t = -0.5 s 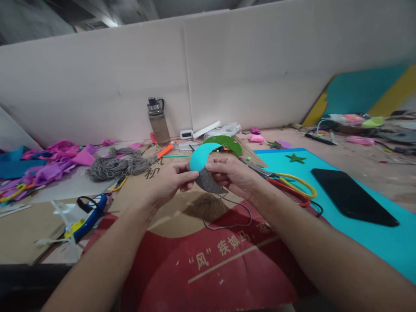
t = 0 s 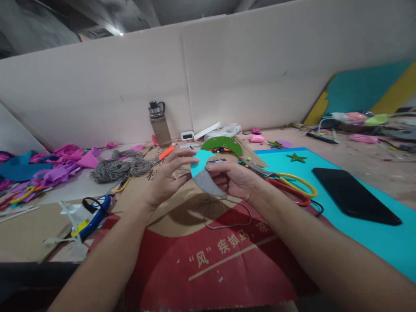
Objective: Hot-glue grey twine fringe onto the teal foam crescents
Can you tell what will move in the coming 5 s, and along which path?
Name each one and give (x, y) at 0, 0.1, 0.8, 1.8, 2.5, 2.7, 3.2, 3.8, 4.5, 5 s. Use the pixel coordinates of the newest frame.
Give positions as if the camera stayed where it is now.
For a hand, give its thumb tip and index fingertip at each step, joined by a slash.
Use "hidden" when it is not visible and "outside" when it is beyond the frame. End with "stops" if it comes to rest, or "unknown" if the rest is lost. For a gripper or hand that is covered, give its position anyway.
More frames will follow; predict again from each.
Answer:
teal and grey felt crescent: (200, 172) (198, 179) (184, 154) (198, 167) (200, 172) (200, 168) (195, 162) (185, 158) (195, 162) (197, 166)
grey twine strand: (234, 217) (234, 217) (232, 218) (229, 213) (230, 213) (229, 212) (226, 210) (215, 214) (225, 207) (223, 208)
left hand: (193, 172)/(197, 160) (193, 175)/(201, 169) (189, 160)/(187, 157) (201, 172)/(197, 164) (206, 176)/(204, 179) (204, 171)/(200, 177) (197, 166)/(195, 172) (187, 161)/(185, 166) (191, 166)/(192, 169) (199, 169)/(198, 175)
right hand: (205, 167)/(217, 170) (202, 172)/(214, 174) (195, 176)/(196, 182) (206, 155)/(205, 166) (203, 160)/(209, 170) (212, 146)/(208, 164) (210, 151)/(211, 163) (214, 154)/(203, 166) (214, 151)/(203, 158) (208, 155)/(207, 165)

